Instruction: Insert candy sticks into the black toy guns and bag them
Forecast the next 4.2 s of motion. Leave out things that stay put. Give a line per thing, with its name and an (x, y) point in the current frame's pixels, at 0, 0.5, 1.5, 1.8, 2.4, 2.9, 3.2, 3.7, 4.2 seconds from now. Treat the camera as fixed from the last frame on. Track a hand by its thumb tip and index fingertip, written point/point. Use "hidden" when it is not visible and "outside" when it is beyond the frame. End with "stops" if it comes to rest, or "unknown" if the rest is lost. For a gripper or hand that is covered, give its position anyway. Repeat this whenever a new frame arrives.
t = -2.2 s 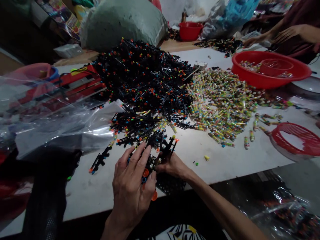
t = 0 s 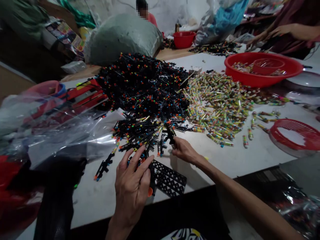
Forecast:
black perforated rack: (165, 177) (168, 177) (155, 170) (162, 168) (165, 175) (167, 177) (165, 174) stops
black toy gun: (170, 135) (161, 158) hidden hidden hidden hidden hidden hidden hidden
black toy gun: hidden hidden (180, 166) (162, 189) hidden hidden hidden hidden hidden
black toy gun: (184, 129) (184, 129) (184, 129) (184, 129) (183, 133) (167, 158) hidden hidden hidden
black toy gun: hidden hidden (159, 142) (159, 142) (159, 142) (159, 142) (159, 142) (172, 152) (164, 143)
left hand: (146, 171)/(155, 156) (146, 171)/(154, 152) (144, 166)/(151, 149) (146, 167)/(151, 149) (150, 172)/(158, 155) (151, 172)/(158, 153) stops
right hand: (173, 150)/(172, 148) (157, 165)/(155, 164) (163, 182)/(163, 177) (162, 185)/(158, 182) (198, 132)/(195, 130) (159, 172)/(158, 169) (161, 154)/(157, 152) (181, 142)/(178, 144) (157, 158)/(157, 156)

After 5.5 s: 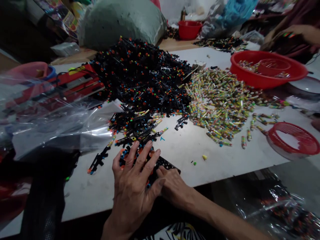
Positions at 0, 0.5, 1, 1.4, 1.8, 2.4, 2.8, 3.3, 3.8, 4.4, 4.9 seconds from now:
black perforated rack: (164, 166) (165, 177) (168, 178) (167, 178) (166, 173) (167, 172) (151, 174) (148, 173) (140, 167) (147, 175) (149, 174)
black toy gun: hidden (161, 138) (175, 153) hidden hidden hidden hidden hidden hidden hidden hidden
black toy gun: hidden hidden (160, 136) (160, 136) (165, 135) (166, 148) hidden hidden hidden hidden hidden
black toy gun: hidden hidden hidden hidden hidden hidden hidden (158, 123) (166, 170) hidden hidden
black toy gun: hidden hidden hidden hidden hidden hidden hidden hidden hidden (148, 126) (158, 153)
left hand: (157, 174)/(159, 152) (151, 167)/(159, 148) (151, 169)/(158, 149) (152, 168)/(161, 149) (151, 167)/(160, 149) (150, 168)/(160, 147) (136, 172)/(140, 150) (131, 169)/(136, 149) (134, 167)/(139, 149) (139, 170)/(144, 150) (134, 169)/(143, 150)
right hand: (164, 182)/(159, 179) (174, 139)/(174, 140) (160, 166)/(161, 162) (160, 161)/(157, 158) (175, 130)/(171, 130) (160, 158)/(160, 157) (152, 145)/(148, 142) (168, 134)/(165, 131) (154, 178)/(152, 175) (157, 129)/(157, 129) (151, 168)/(150, 165)

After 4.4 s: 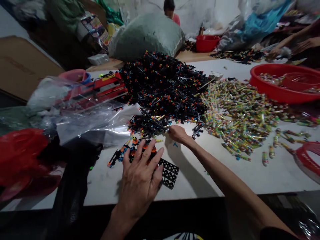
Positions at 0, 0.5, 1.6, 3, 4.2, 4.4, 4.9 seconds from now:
black perforated rack: (166, 173) (168, 172) (169, 167) (168, 168) (166, 169) (167, 167) (169, 165)
black toy gun: (163, 129) (172, 156) hidden hidden hidden hidden hidden
black toy gun: hidden hidden hidden hidden (162, 126) (173, 136) (181, 147)
right hand: (172, 133)/(171, 133) (164, 169)/(164, 167) (167, 159)/(169, 156) (172, 173)/(173, 169) (170, 132)/(167, 133) (182, 142)/(181, 141) (171, 163)/(173, 160)

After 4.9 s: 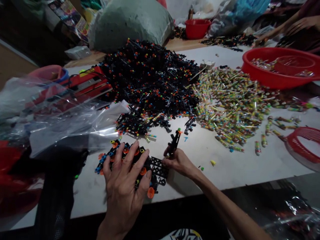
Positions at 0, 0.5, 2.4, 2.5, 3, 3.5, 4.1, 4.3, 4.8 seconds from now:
black perforated rack: (157, 170) (153, 174) (158, 172) (158, 172) (154, 174) (154, 172) (155, 166) (149, 172) (157, 169)
black toy gun: hidden hidden (180, 164) (177, 168) (157, 189) stops
black toy gun: hidden hidden hidden hidden hidden (161, 133) (169, 159) (163, 173) hidden
right hand: (163, 163)/(166, 160) (160, 161)/(157, 158) (167, 175)/(166, 173) (166, 178)/(165, 176) (159, 159)/(157, 158) (165, 143)/(164, 140) (162, 173)/(161, 171) (165, 173)/(162, 172) (161, 148)/(161, 147)

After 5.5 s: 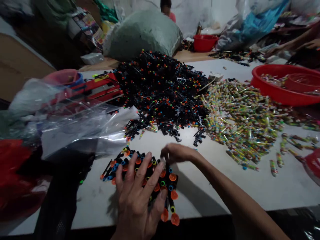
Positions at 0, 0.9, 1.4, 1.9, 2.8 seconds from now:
black perforated rack: (166, 181) (201, 203) (163, 201) (152, 195) (185, 188)
black toy gun: hidden (194, 166) (177, 191) hidden hidden
right hand: (165, 159)/(161, 156) (182, 184)/(183, 179) (179, 185)/(174, 185) unknown

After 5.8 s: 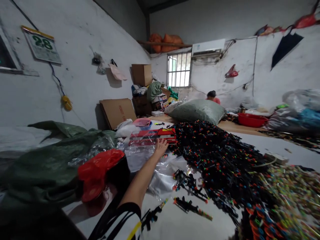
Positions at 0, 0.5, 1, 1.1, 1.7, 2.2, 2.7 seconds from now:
clear plastic bag: (150, 150) (151, 146) (305, 211) outside outside hidden (295, 165)
left hand: (170, 149)/(170, 143) (176, 143)/(176, 143) (244, 181)/(237, 164) (226, 164)/(220, 167) (269, 231)/(250, 226) outside (241, 166)/(237, 171)

